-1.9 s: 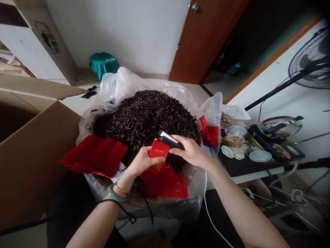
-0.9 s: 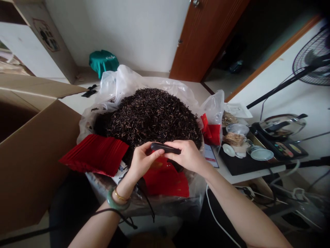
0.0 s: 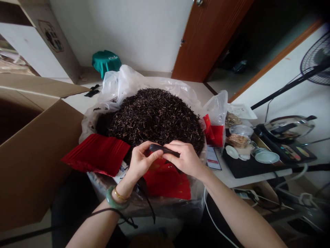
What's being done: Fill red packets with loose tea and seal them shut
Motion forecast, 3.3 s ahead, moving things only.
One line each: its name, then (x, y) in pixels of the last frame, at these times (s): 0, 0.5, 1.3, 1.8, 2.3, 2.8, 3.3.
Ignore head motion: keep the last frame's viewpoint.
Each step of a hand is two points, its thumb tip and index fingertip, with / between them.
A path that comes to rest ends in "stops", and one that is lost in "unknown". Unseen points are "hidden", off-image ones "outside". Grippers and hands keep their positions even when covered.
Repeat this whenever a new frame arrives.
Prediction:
black handheld heat sealer: (167, 151) (171, 151) (170, 150) (171, 150) (171, 151) (181, 149) (186, 150)
left hand: (163, 150)/(160, 150) (168, 161)/(163, 155) (168, 163)/(163, 159) (168, 158)/(163, 155) (166, 154)/(160, 140) (158, 146)/(159, 151) (160, 149)/(166, 150)
right hand: (162, 154)/(160, 152) (166, 157)/(165, 146) (165, 155)/(163, 150) (167, 153)/(165, 152) (167, 155)/(166, 151) (177, 153)/(177, 144) (165, 150)/(166, 157)

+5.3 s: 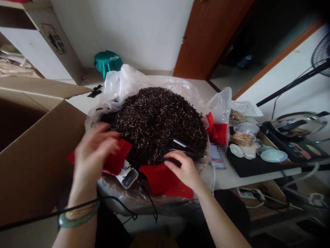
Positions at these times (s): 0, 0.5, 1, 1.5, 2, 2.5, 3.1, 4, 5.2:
red tea packet with gold label: (157, 174) (158, 168) (161, 156) (164, 157) (164, 155) (164, 153) (162, 156) (158, 159) (142, 157)
left hand: (93, 134)/(108, 132) (146, 169)/(151, 167) (163, 154)/(162, 147) (162, 154)/(162, 155) (160, 155)/(162, 152) (156, 152)/(155, 149) (156, 154)/(147, 134) (156, 161)/(159, 150) (147, 159)/(142, 146)
right hand: (170, 156)/(168, 154) (166, 164)/(163, 167) (170, 159)/(171, 143) (174, 150)/(171, 138) (172, 153)/(171, 159) (169, 156)/(164, 156) (171, 159)/(159, 153) (170, 157)/(149, 157) (150, 154)/(145, 140)

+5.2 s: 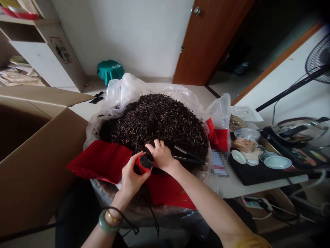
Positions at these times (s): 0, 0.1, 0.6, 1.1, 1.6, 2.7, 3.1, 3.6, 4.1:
red tea packet with gold label: (143, 165) (143, 164) (144, 160) (146, 159) (144, 159) (146, 160) (143, 161) (149, 160) (147, 159)
pinch of dark tea leaves: hidden hidden (161, 142) (152, 148) (150, 149) hidden hidden hidden hidden
left hand: (148, 167)/(143, 153) (148, 166)/(142, 153) (150, 162)/(144, 150) (151, 160)/(144, 148) (150, 160)/(143, 146) (146, 162)/(145, 148) (139, 154)/(143, 155) (144, 150)/(148, 151) (143, 154)/(148, 154)
right hand: (151, 161)/(146, 147) (153, 160)/(147, 148) (160, 144)/(160, 137) (153, 153)/(151, 147) (151, 154)/(147, 146) (151, 162)/(147, 149) (155, 159)/(150, 152) (151, 143)/(152, 135) (151, 146)/(148, 143)

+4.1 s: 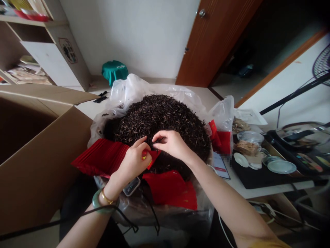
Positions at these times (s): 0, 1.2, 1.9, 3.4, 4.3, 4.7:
red tea packet with gold label: (150, 158) (147, 159) (145, 165) (151, 167) stops
left hand: (146, 153)/(151, 153) (146, 152)/(149, 152) (151, 150)/(149, 150) (152, 166)/(152, 169) (152, 161)/(153, 164) (152, 160)/(153, 163)
right hand: (154, 145)/(152, 142) (150, 155)/(149, 149) (150, 156)/(152, 162) (155, 152)/(158, 161) (164, 139)/(162, 136) (151, 151)/(149, 148)

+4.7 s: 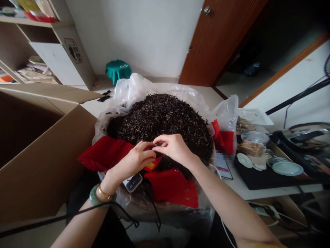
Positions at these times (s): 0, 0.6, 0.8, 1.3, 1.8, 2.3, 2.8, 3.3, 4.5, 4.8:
black handheld heat sealer: (194, 155) (194, 155) (194, 155) hidden hidden hidden (186, 154) (178, 151) (166, 154) (166, 153)
red tea packet with gold label: (152, 163) (147, 164) (148, 165) (146, 158) (150, 161) (154, 163) (148, 161) (155, 161) (157, 165) (157, 166)
left hand: (154, 157)/(155, 160) (151, 155)/(153, 156) (150, 156)/(153, 157) (150, 150)/(149, 149) (156, 152)/(155, 150) (165, 162)/(163, 159) (159, 158)/(157, 154) (166, 161)/(164, 158) (171, 166)/(162, 168) (170, 164)/(163, 165)
right hand: (153, 149)/(152, 146) (152, 162)/(154, 153) (151, 162)/(154, 158) (152, 154)/(154, 157) (155, 149)/(156, 152) (164, 146)/(160, 139) (183, 158)/(180, 145) (173, 160)/(169, 143) (162, 158)/(158, 152) (162, 158)/(159, 153)

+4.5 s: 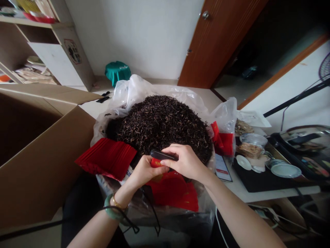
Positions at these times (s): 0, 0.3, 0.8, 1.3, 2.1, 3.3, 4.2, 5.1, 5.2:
black handheld heat sealer: (166, 156) (166, 156) (168, 157) (173, 146) (175, 145) (193, 150) stops
red tea packet with gold label: (157, 167) (157, 168) (158, 171) (157, 171) (156, 176) (155, 176) (140, 184) stops
red tea packet with gold label: hidden hidden hidden hidden hidden (174, 182) (165, 158) stops
left hand: (171, 169)/(162, 170) (170, 167)/(162, 168) (169, 165)/(164, 163) (165, 154)/(162, 154) (163, 154)/(162, 156) (150, 155)/(150, 142) (164, 159)/(163, 166) (159, 161)/(161, 164) (160, 162)/(161, 160)
right hand: (162, 161)/(158, 155) (162, 161)/(159, 156) (163, 161)/(159, 157) (168, 152)/(170, 134) (165, 157)/(166, 137) (176, 171)/(173, 175) (174, 162)/(176, 149) (165, 165)/(164, 164) (165, 163)/(164, 164)

